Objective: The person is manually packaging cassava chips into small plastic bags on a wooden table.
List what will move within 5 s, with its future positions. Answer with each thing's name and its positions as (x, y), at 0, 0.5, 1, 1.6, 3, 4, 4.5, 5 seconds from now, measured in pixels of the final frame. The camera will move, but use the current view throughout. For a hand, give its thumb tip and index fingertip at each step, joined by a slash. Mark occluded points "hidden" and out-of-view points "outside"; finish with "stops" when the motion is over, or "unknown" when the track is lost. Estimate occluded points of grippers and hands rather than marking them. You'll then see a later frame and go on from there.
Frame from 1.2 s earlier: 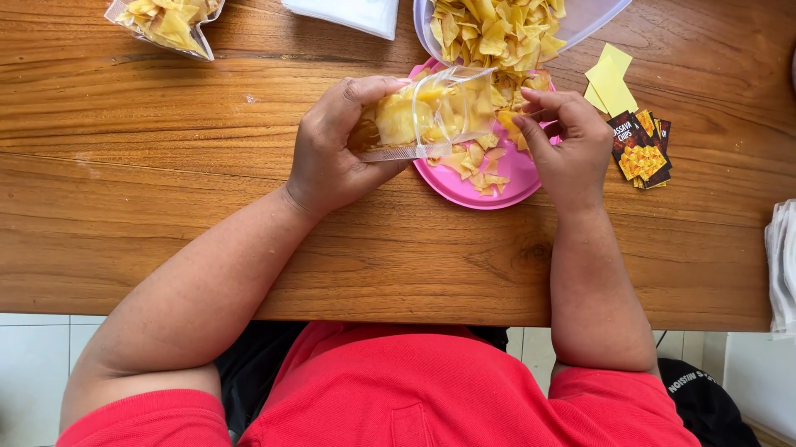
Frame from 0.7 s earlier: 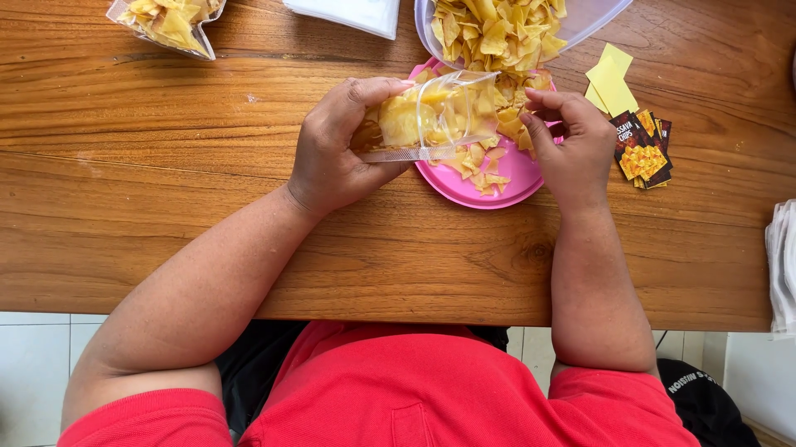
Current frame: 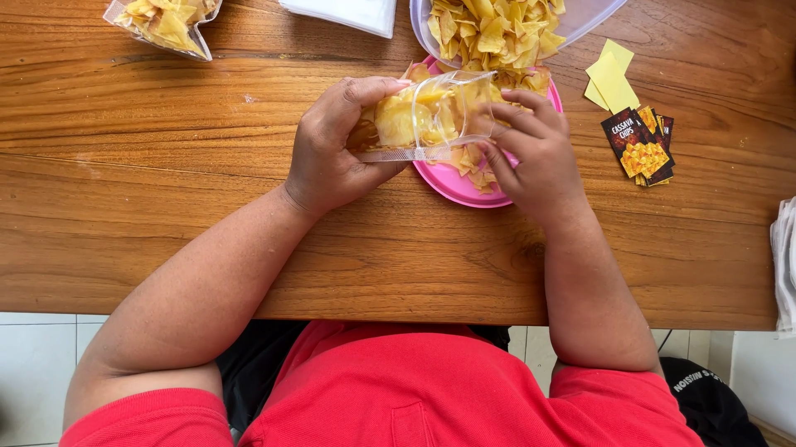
clear plastic bag partly filled with chips: (420, 118) (404, 92) (386, 78) (372, 73) (405, 104) stops
left hand: (421, 151)/(397, 90) (408, 135)/(377, 70) (398, 120)/(360, 63) (381, 115)/(343, 57) (410, 141)/(382, 79) stops
right hand: (476, 141)/(475, 120) (525, 108)/(526, 105) (451, 126)/(438, 100) (440, 89)/(448, 108) (501, 116)/(508, 84) (462, 120)/(476, 78) (480, 103)/(467, 88) (508, 124)/(507, 118)

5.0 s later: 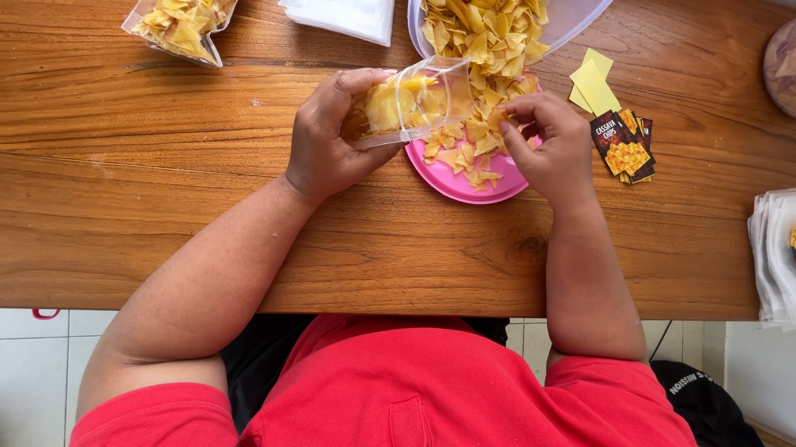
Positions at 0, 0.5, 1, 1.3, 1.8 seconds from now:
clear plastic bag partly filled with chips: (408, 103) (410, 106) (434, 146) (440, 165) (442, 166)
pinch of yellow cassava chips: hidden (488, 129) (512, 160) (483, 170) hidden
left hand: (412, 137)/(386, 78) (410, 136)/(389, 82) (427, 158)/(424, 114) (435, 173)/(439, 135) (439, 175)/(444, 137)
right hand: (500, 120)/(500, 115) (488, 137)/(489, 126) (505, 164)/(525, 158) (489, 164)/(485, 173) (494, 164)/(480, 175)

